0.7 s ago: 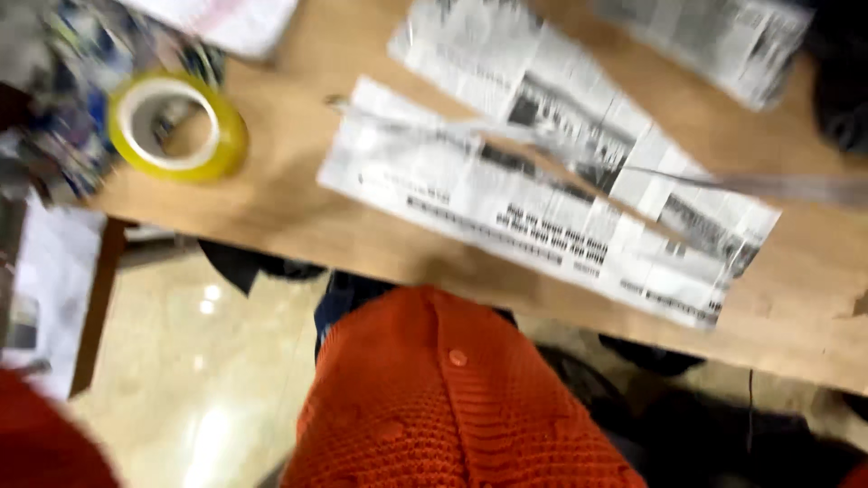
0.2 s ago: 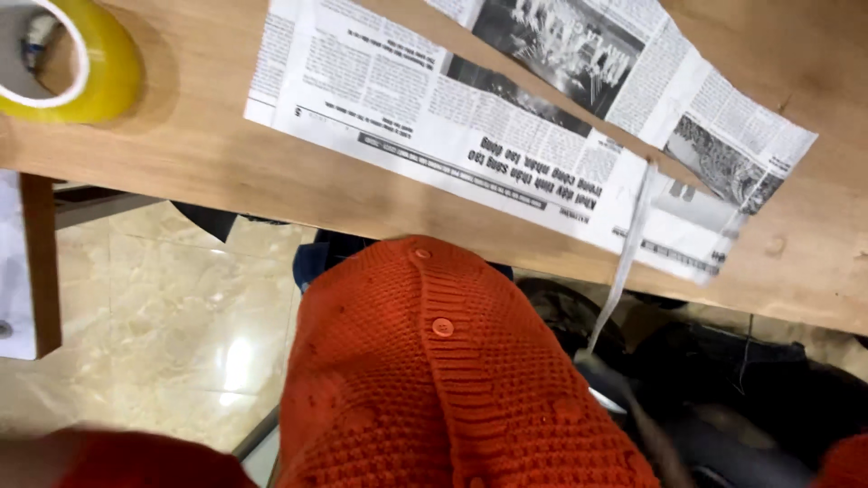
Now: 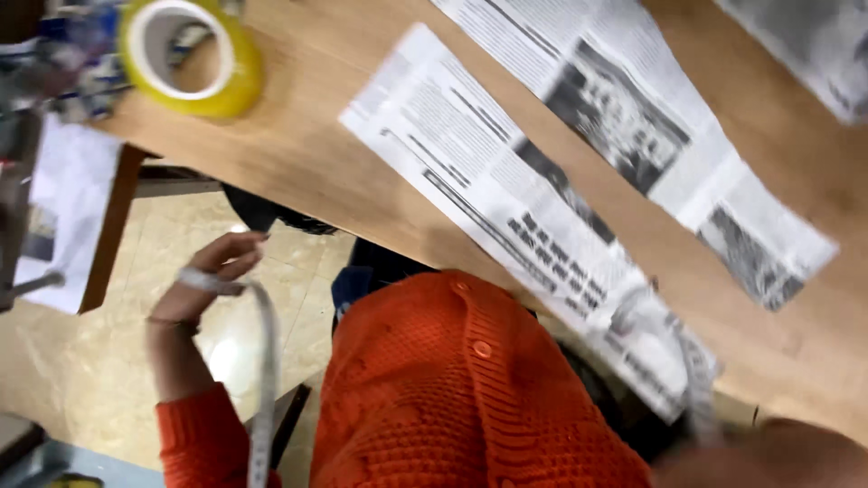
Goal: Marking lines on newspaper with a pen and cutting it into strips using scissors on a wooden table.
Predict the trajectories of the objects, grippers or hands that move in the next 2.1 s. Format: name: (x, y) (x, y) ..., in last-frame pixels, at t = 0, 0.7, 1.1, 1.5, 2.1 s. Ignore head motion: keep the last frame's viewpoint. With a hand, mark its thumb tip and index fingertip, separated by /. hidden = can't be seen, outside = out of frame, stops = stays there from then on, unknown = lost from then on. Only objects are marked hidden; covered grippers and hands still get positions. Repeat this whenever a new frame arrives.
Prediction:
yellow adhesive tape roll: (190, 57) (206, 61) (142, 53) (169, 218) (108, 212)
newspaper strip with bold headline: (522, 230) (481, 216) (558, 169) (581, 118) (577, 126)
white measuring tape: (264, 366) (287, 338) (286, 322) (328, 343) (304, 363)
left hand: (244, 258)/(241, 234) (254, 111)/(235, 90) (194, 120)/(171, 100) (212, 258)/(192, 246) (154, 234)/(131, 229)
right hand: (671, 360)/(641, 293) (540, 246)/(555, 237) (641, 156)/(652, 155) (652, 115)/(673, 133) (655, 114)/(661, 125)

